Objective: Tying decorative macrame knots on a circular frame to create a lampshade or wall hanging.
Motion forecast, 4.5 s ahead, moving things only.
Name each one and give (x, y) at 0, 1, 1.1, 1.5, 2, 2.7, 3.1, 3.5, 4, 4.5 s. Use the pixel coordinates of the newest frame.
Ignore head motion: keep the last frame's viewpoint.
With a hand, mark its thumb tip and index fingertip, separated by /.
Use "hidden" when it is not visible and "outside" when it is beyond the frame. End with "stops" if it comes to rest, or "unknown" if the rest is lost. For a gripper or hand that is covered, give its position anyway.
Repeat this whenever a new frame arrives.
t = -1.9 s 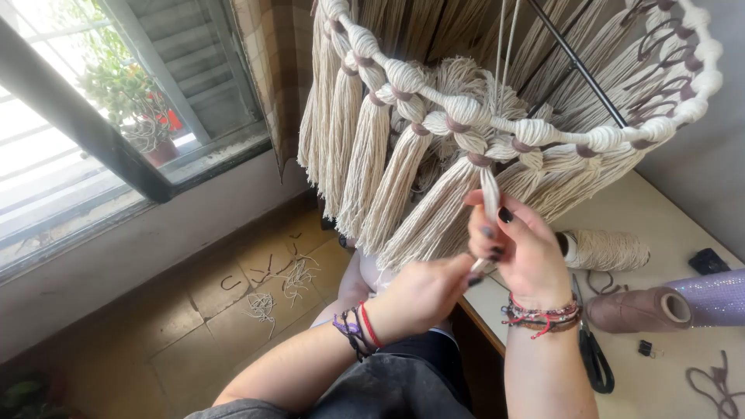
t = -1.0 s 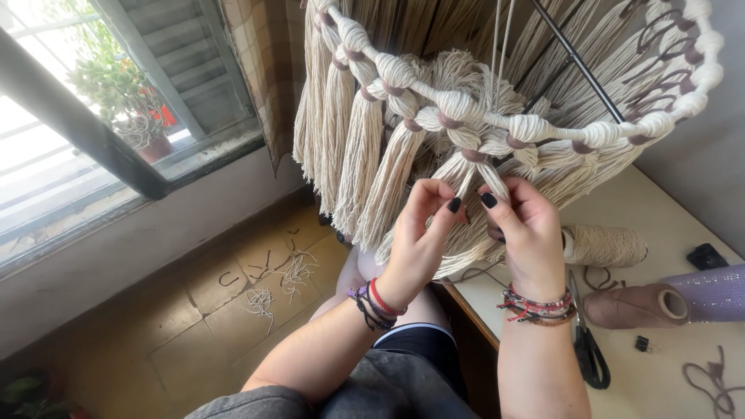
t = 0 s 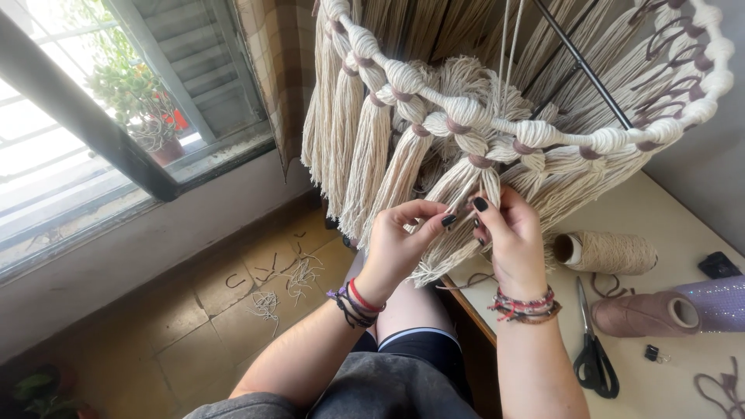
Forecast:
left hand: (453, 217)/(450, 211) (456, 242)/(459, 238) (455, 242)/(458, 244) (471, 197)/(466, 189) (449, 207)/(456, 203) (439, 206)/(444, 209) (459, 248)/(460, 263) (464, 199)/(460, 196) (476, 190)/(462, 178) (462, 198)/(460, 190)
right hand: (477, 194)/(476, 199) (459, 218)/(456, 222) (473, 221)/(468, 225) (500, 216)/(492, 225) (477, 202)/(472, 196) (463, 197)/(467, 206) (473, 212)/(465, 218) (497, 208)/(493, 220) (503, 203)/(493, 211) (504, 204)/(494, 213)

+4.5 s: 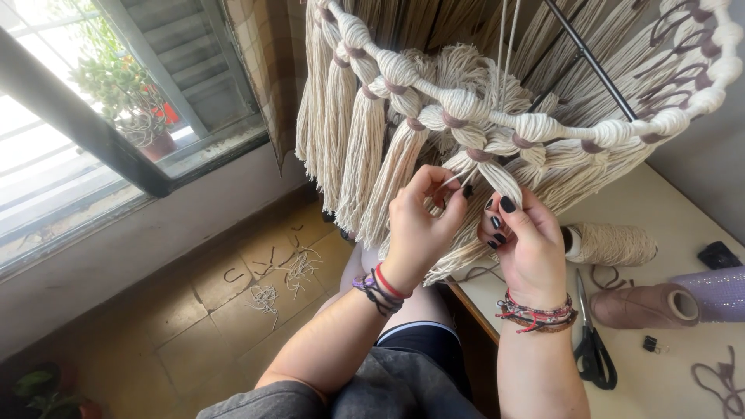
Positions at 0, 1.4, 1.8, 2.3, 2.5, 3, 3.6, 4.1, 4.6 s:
cream macrame cord bundle: (494, 191) (479, 195) (475, 194) (473, 194) (472, 193) (472, 194) (461, 202) (448, 185) (448, 186)
left hand: (460, 194)/(458, 185) (451, 223)/(451, 214) (444, 218)/(444, 215) (439, 215)/(440, 217) (433, 218)/(440, 217) (428, 220)/(438, 214) (477, 235)/(484, 198) (450, 196)/(452, 185) (471, 200)/(466, 191)
right hand: (503, 199)/(492, 208) (459, 196)/(464, 204) (458, 193)/(462, 202) (449, 195)/(452, 201) (444, 196)/(448, 198) (446, 196)/(447, 198) (409, 277)/(415, 278) (471, 184)/(482, 177) (474, 206)/(476, 205)

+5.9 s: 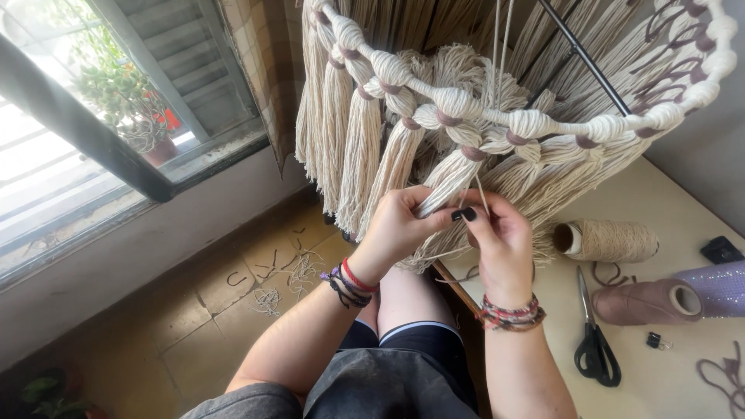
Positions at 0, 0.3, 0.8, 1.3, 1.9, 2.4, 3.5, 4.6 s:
left hand: (456, 219)/(450, 207) (448, 215)/(444, 208) (446, 219)/(444, 213) (440, 217)/(437, 213) (446, 225)/(451, 218) (448, 212)/(446, 208) (446, 204)/(444, 195) (431, 226)/(433, 223)
right hand: (465, 210)/(460, 197) (468, 199)/(468, 209) (471, 204)/(463, 209) (461, 200)/(463, 210) (449, 240)/(452, 234) (483, 184)/(485, 169) (462, 197)/(462, 202) (461, 201)/(464, 212)

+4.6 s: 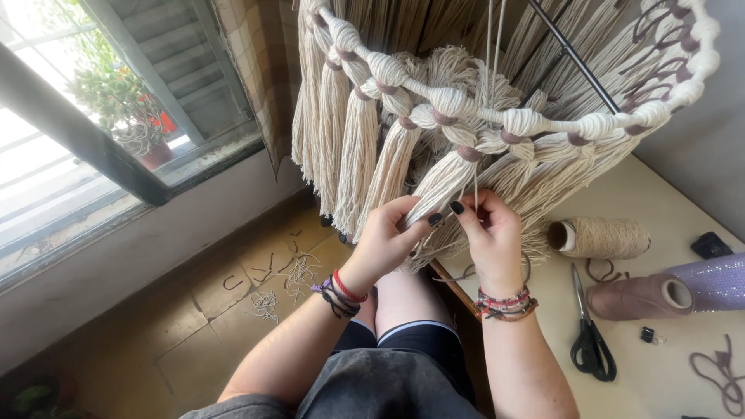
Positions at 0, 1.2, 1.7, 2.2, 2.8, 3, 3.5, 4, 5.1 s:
cream macrame cord bundle: (440, 191) (488, 187) (487, 185) (471, 191) (470, 191) (470, 192) (468, 191) (466, 193) (487, 189)
left hand: (428, 223)/(429, 220) (465, 208)/(456, 181) (459, 200)/(465, 198) (449, 208)/(450, 204) (441, 208)/(440, 208) (438, 207)/(439, 208) (436, 211)/(439, 211) (436, 213)/(446, 214) (465, 203)/(449, 172)
right hand: (456, 198)/(460, 209) (494, 197)/(485, 196) (496, 198)/(492, 196) (457, 195)/(460, 197) (458, 195)/(462, 201) (461, 197)/(468, 196) (459, 199)/(461, 200) (451, 197)/(456, 204) (487, 201)/(486, 198)

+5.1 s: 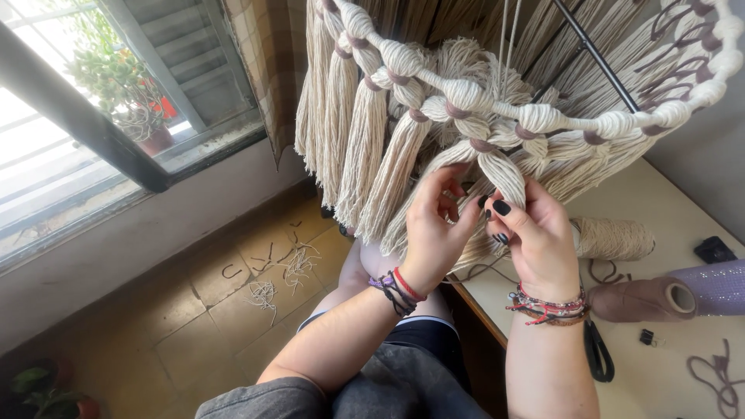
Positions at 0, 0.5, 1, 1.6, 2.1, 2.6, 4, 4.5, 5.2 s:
cream macrame cord bundle: (498, 186) (502, 184) (482, 185) (480, 185) (479, 187) (476, 188) (478, 186) (474, 187) (496, 190)
left hand: (475, 199)/(460, 168) (490, 183)/(476, 162) (455, 199)/(465, 203) (450, 201)/(451, 194) (443, 201)/(447, 199) (437, 201)/(442, 200) (445, 207)/(447, 206) (436, 201)/(441, 208) (467, 200)/(458, 181)
right hand: (497, 198)/(496, 195) (503, 196)/(499, 193) (476, 193)/(473, 190) (463, 184)/(464, 189) (464, 191)/(469, 196) (459, 194)/(467, 202) (456, 193)/(462, 196) (460, 195)/(462, 203) (495, 203)/(488, 211)

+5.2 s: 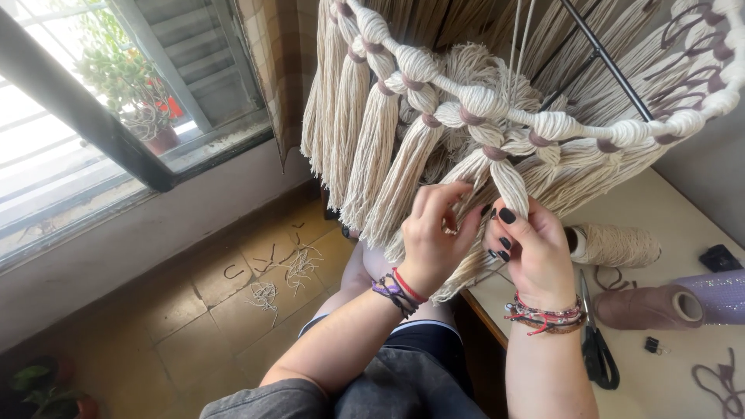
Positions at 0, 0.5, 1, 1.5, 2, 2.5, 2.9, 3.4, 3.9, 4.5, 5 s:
cream macrame cord bundle: (505, 196) (509, 195) (509, 194) (495, 194) (487, 197) (490, 195) (499, 196) (493, 197) (486, 194) stops
left hand: (476, 205)/(468, 186) (479, 199)/(470, 179) (469, 189)/(469, 185) (459, 212)/(456, 210) (432, 262)/(433, 262) (431, 216)/(434, 200) (454, 199)/(452, 198) (469, 224)/(467, 225) (450, 209)/(451, 203) (451, 213)/(453, 209) (440, 209)/(441, 207)
right hand: (503, 208)/(496, 216) (508, 209)/(500, 218) (509, 208)/(503, 218) (486, 208)/(485, 206) (465, 194)/(470, 210) (465, 205)/(476, 211) (483, 209)/(484, 203) (481, 205)/(482, 205) (464, 192)/(472, 198) (462, 199)/(467, 204) (462, 193)/(466, 204)

